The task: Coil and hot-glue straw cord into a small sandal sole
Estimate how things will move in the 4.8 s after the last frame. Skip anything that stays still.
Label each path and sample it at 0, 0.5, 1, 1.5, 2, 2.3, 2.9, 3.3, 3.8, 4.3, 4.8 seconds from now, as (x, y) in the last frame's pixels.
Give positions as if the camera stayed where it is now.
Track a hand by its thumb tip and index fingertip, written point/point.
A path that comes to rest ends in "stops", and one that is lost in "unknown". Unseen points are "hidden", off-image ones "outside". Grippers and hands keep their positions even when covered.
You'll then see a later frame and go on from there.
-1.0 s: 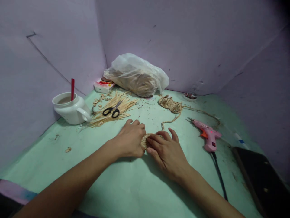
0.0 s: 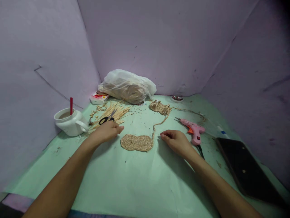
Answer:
coiled straw sandal sole: (136, 143) (139, 139) (138, 138) (148, 145) (149, 144) (145, 142) stops
twisted straw cord: (159, 124) (159, 124) (161, 128) (164, 126) stops
left hand: (124, 129)/(119, 135) (128, 134)/(129, 128) (131, 125)/(131, 125) (138, 150)/(147, 136) (141, 149)/(148, 139) (144, 146)/(146, 141) (143, 146)/(145, 145) (143, 145)/(145, 145) (144, 145)/(145, 145) (143, 146)/(146, 145) (145, 138)/(146, 143)
right hand: (162, 137)/(160, 138) (156, 138)/(158, 132) (150, 143)/(150, 139) (160, 143)/(158, 136) (164, 135)/(165, 132) (151, 145)/(149, 144) (148, 147)/(146, 147) (148, 146)/(147, 148) (148, 146)/(148, 148) (148, 146)/(146, 147) (149, 146)/(146, 143)

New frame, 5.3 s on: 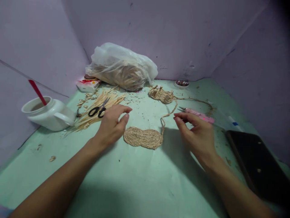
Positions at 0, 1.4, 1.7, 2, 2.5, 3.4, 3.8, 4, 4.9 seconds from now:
coiled straw sandal sole: (143, 138) (142, 119) (135, 118) (137, 123) (142, 131) (144, 131) (149, 133) (153, 133) (130, 118)
pink hot glue gun: (201, 117) (201, 117) (201, 117) (201, 117) (201, 117) (221, 109) (173, 117) (177, 114) (183, 135)
twisted straw cord: (166, 116) (171, 118) (169, 121) (173, 121) (168, 112) stops
left hand: (127, 114)/(131, 113) (147, 130)/(147, 123) (139, 125)/(138, 122) (141, 128)/(140, 129) (137, 134)/(135, 134) (140, 133)/(136, 119) (151, 135)/(147, 126) (157, 135)/(153, 128) (134, 121)/(134, 117)
right hand: (178, 117)/(174, 115) (153, 138)/(156, 131) (153, 136)/(152, 127) (152, 135)/(158, 140) (176, 135)/(187, 143) (195, 125)/(199, 121) (160, 131)/(163, 126) (158, 128)/(164, 124) (175, 147)/(169, 146)

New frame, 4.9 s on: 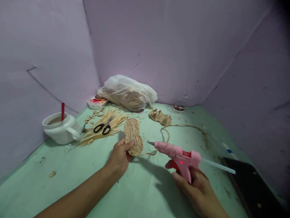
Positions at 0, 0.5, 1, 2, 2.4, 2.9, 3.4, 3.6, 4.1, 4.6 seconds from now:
coiled straw sandal sole: (133, 137) (133, 137) (133, 136) (134, 136) (134, 136) (135, 137) (137, 139) (137, 139) (140, 141) (141, 142)
pink hot glue gun: (180, 158) (177, 161) (173, 164) (172, 165) (174, 163) (176, 161) (179, 161) (179, 160) (181, 159) (182, 159)
left hand: (136, 140)/(136, 136) (136, 139)/(136, 135) (138, 139)/(136, 135) (139, 140)/(136, 137) (139, 140)/(137, 137) (140, 141)/(138, 136) (142, 143)/(140, 137) (142, 144)/(140, 139) (144, 146)/(142, 140) (145, 147)/(143, 142)
right hand: (172, 169)/(168, 168) (173, 172)/(167, 174) (170, 175)/(166, 177) (169, 177)/(167, 180) (171, 175)/(169, 178) (172, 173)/(169, 178) (174, 172)/(174, 183) (174, 172)/(173, 182) (177, 170)/(173, 179) (177, 171)/(174, 176)

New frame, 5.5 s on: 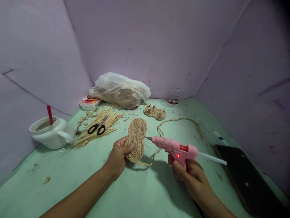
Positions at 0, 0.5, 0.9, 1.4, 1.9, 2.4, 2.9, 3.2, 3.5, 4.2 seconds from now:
coiled straw sandal sole: (136, 140) (137, 141) (137, 141) (136, 140) (136, 140) (136, 139) (131, 137) (130, 136) (132, 138) (135, 141)
pink hot glue gun: (178, 150) (179, 149) (179, 150) (178, 151) (176, 152) (186, 143) (193, 137) (180, 135) (180, 139) (180, 139)
twisted straw cord: (161, 131) (161, 131) (161, 131) (161, 131) (161, 131) (161, 131) (161, 131) (161, 131) (158, 137) (161, 138)
left hand: (140, 145)/(139, 139) (140, 145)/(139, 140) (139, 145)/(139, 139) (135, 143)/(137, 137) (134, 143)/(137, 138) (134, 142)/(135, 136) (129, 140)/(131, 132) (129, 139)/(131, 130) (134, 141)/(134, 136) (139, 146)/(139, 138)
right hand: (172, 160)/(172, 169) (173, 159)/(174, 170) (173, 160)/(175, 171) (171, 161)/(169, 167) (171, 162)/(169, 167) (181, 152)/(175, 154) (186, 143)/(190, 143) (177, 138)/(185, 141) (147, 162)/(148, 161) (147, 152)/(151, 154)

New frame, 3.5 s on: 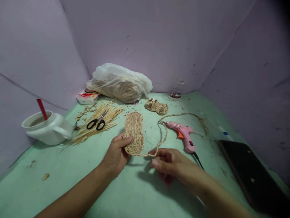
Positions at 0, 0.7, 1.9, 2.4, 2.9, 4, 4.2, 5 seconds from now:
coiled straw sandal sole: (134, 134) (137, 137) (140, 149) stops
twisted straw cord: (163, 133) (166, 135) (159, 134) (157, 135) (156, 138) (157, 139) (156, 139) (160, 140)
left hand: (136, 137)/(136, 131) (141, 143)/(141, 134) (144, 155)/(140, 155) (137, 159)/(139, 159) (133, 166)/(136, 161) (132, 163)/(136, 161) (133, 162)/(136, 162) (134, 160)/(136, 162)
right hand: (150, 160)/(151, 157) (150, 148)/(154, 151) (147, 147)/(151, 151) (149, 160)/(148, 162) (144, 169)/(144, 170) (147, 170)/(150, 176) (147, 170)/(150, 176) (152, 172)/(148, 175)

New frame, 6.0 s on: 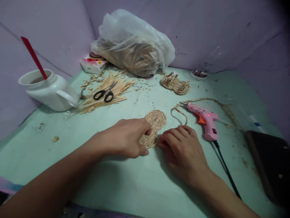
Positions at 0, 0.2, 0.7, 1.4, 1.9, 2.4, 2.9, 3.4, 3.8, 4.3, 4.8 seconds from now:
coiled straw sandal sole: (153, 128) (153, 128) (154, 127) (153, 128) (152, 126) (153, 126) (153, 125) (153, 122) stops
left hand: (146, 153)/(147, 136) (148, 153)/(147, 137) (151, 145)/(148, 137) (150, 140)/(144, 142) (151, 136)/(141, 141) (148, 129)/(144, 136) (153, 133)/(146, 138) (153, 129)/(148, 127) (151, 129)/(147, 124) (150, 130)/(147, 124) (149, 130)/(146, 125)
right hand: (164, 142)/(159, 144) (161, 139)/(158, 142) (162, 135)/(161, 137) (157, 136)/(164, 135) (159, 136)/(162, 135) (162, 133)/(162, 135) (159, 132)/(158, 134) (159, 131)/(158, 133) (160, 130)/(159, 130) (166, 130)/(164, 131) (165, 128)/(162, 131)

